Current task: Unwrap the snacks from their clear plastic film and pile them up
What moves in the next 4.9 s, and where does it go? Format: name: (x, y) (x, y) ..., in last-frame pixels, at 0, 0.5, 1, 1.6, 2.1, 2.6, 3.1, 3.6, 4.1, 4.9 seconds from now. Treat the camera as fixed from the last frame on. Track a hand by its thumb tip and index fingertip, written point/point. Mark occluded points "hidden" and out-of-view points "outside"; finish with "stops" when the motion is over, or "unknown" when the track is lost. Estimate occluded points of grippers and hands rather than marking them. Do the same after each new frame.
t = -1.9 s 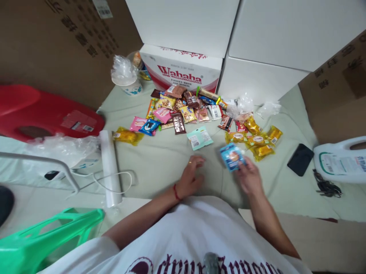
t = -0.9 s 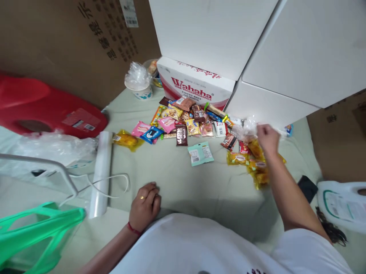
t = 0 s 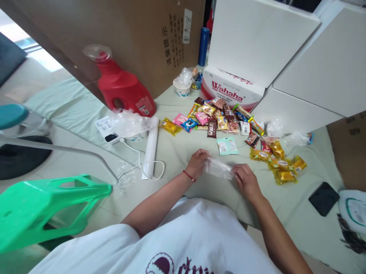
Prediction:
clear plastic film sheet: (219, 168) (220, 171) (231, 157) (218, 151) (230, 151) (232, 162) (232, 159) (219, 162) (220, 167) (227, 160)
left hand: (211, 151)/(206, 156) (220, 153)/(214, 157) (223, 157)/(218, 159) (219, 150)/(215, 152) (223, 147)/(218, 150) (231, 151)/(227, 152) (214, 148)/(207, 151) (201, 144)/(198, 144) (213, 137)/(208, 142) (214, 146)/(208, 147)
right hand: (236, 173)/(230, 174) (227, 166)/(227, 169) (238, 150)/(239, 155) (242, 156)/(241, 156) (240, 155)/(241, 156) (239, 166)/(235, 165) (252, 160)/(254, 164) (246, 170)/(244, 173) (224, 161)/(224, 160) (246, 161)/(246, 161)

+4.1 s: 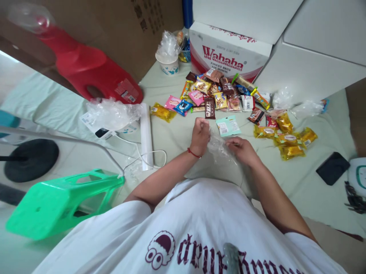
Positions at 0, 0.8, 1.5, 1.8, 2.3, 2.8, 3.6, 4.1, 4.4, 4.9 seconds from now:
clear plastic film sheet: (221, 151) (229, 142) (216, 137) (217, 137) (224, 147) (226, 151) (231, 157) (234, 157) (236, 160) (235, 162)
left hand: (211, 118)/(206, 124) (213, 129)/(207, 129) (205, 130)/(197, 134) (207, 132)/(202, 135) (199, 130)/(191, 133) (200, 131)/(196, 137) (225, 148)/(230, 147) (222, 158)/(217, 143) (211, 150)/(216, 147) (212, 149)/(212, 157)
right hand: (226, 143)/(226, 142) (250, 141)/(250, 140) (260, 109)/(262, 114) (234, 132)/(232, 140) (259, 146)/(260, 147) (237, 143)/(224, 155) (239, 163)/(240, 164) (267, 160)/(269, 158) (233, 169)/(227, 169) (210, 180)/(200, 175)

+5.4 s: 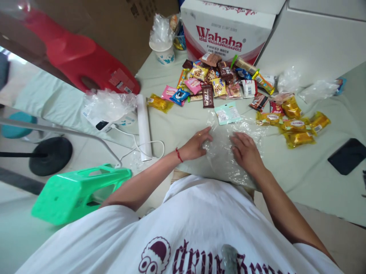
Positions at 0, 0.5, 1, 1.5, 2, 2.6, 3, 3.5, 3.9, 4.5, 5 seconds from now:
clear plastic film sheet: (230, 150) (232, 149) (235, 155) (228, 145) (222, 151) (223, 148) (215, 151) (218, 147) stops
brown snack packet with white lettering: (208, 96) (208, 96) (208, 96) (208, 96) (208, 96) (208, 96) (208, 96) (214, 81) (200, 58) (179, 21) (213, 137)
dark brown snack packet: (188, 65) (188, 65) (188, 65) (188, 65) (188, 65) (188, 65) (188, 65) (188, 65) (185, 63) (177, 26) (214, 139)
left hand: (205, 151)/(212, 146) (206, 149)/(201, 155) (198, 123)/(206, 124) (208, 120)/(213, 121) (191, 144)/(207, 130) (190, 130)/(197, 122) (204, 134)/(206, 124) (203, 135)/(205, 123) (203, 135)/(206, 124) (204, 136)/(205, 124) (201, 133)/(205, 123)
right hand: (235, 148)/(230, 138) (242, 164)/(237, 158) (206, 165)/(200, 152) (202, 143)/(197, 129) (242, 145)/(243, 133) (190, 151)/(192, 135) (211, 124)/(211, 120) (210, 84)/(218, 79) (184, 54)/(197, 62) (183, 38)/(190, 29) (219, 143)/(219, 133)

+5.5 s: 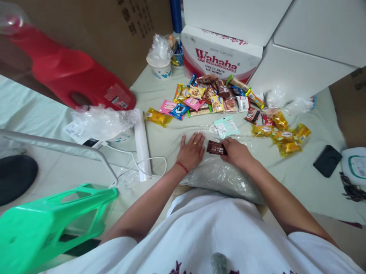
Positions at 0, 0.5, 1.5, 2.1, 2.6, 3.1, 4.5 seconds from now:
clear plastic film sheet: (220, 166) (220, 166) (220, 166) (220, 166) (222, 157) (224, 146) (224, 153)
brown snack packet with white lettering: (216, 148) (220, 154) (221, 154) (220, 155) (224, 156) stops
dark brown snack packet: (216, 149) (220, 156) (219, 155) (219, 157) (223, 157) (223, 157) hidden
left hand: (203, 147)/(206, 136) (203, 147)/(204, 136) (203, 147)/(204, 135) (203, 147)/(204, 136) (198, 184)/(203, 168) (196, 157)/(196, 158) (219, 160)/(224, 153)
right hand: (224, 155)/(223, 147) (222, 151)/(223, 143) (228, 153)/(224, 148) (221, 163)/(220, 150) (241, 192)/(237, 185) (252, 168)/(250, 168) (236, 140)/(231, 141)

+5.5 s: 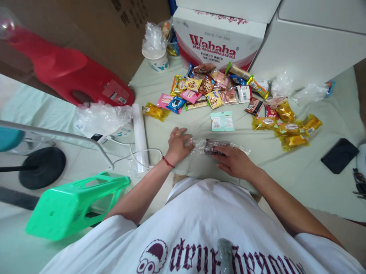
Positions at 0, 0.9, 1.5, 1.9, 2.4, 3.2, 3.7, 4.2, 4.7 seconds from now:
clear plastic film sheet: (220, 148) (224, 149) (223, 143) (312, 123) (340, 90) stops
brown snack packet with white lettering: (217, 148) (222, 148) (223, 143) (312, 123) (340, 90) stops
folded clear plastic film: hidden hidden hidden hidden (305, 98) (316, 91) (226, 139) (208, 145) (224, 134)
crumpled clear plastic film: hidden hidden hidden hidden hidden hidden (320, 87) (299, 102) (302, 86)
left hand: (196, 145)/(191, 144) (222, 149)/(211, 141) (222, 166)/(227, 147) (198, 148)/(201, 139) (186, 152)/(188, 149) (186, 155)/(189, 153) (229, 138)/(225, 132) (214, 136)/(213, 138) unknown
right hand: (218, 164)/(213, 158) (237, 155)/(237, 157) (227, 151)/(225, 147) (313, 132)/(317, 130) (347, 92)/(349, 91) (320, 91)/(320, 96) (235, 140)/(234, 145) (319, 84)/(323, 77) (229, 137)/(229, 132)

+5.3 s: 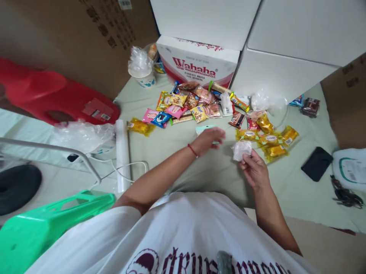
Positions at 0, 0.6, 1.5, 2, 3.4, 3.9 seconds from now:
folded clear plastic film: (242, 150) (221, 145) (214, 151) (211, 150) (212, 149) (202, 152)
left hand: (230, 129)/(227, 130) (213, 150)/(209, 152) (205, 145)/(201, 143) (206, 150)/(198, 143) (185, 135)/(192, 144) (177, 136)/(182, 144)
right hand: (242, 155)/(242, 150) (226, 148)/(228, 148) (219, 154)/(217, 148) (217, 149)/(219, 150) (235, 163)/(236, 161) (214, 163)/(211, 163)

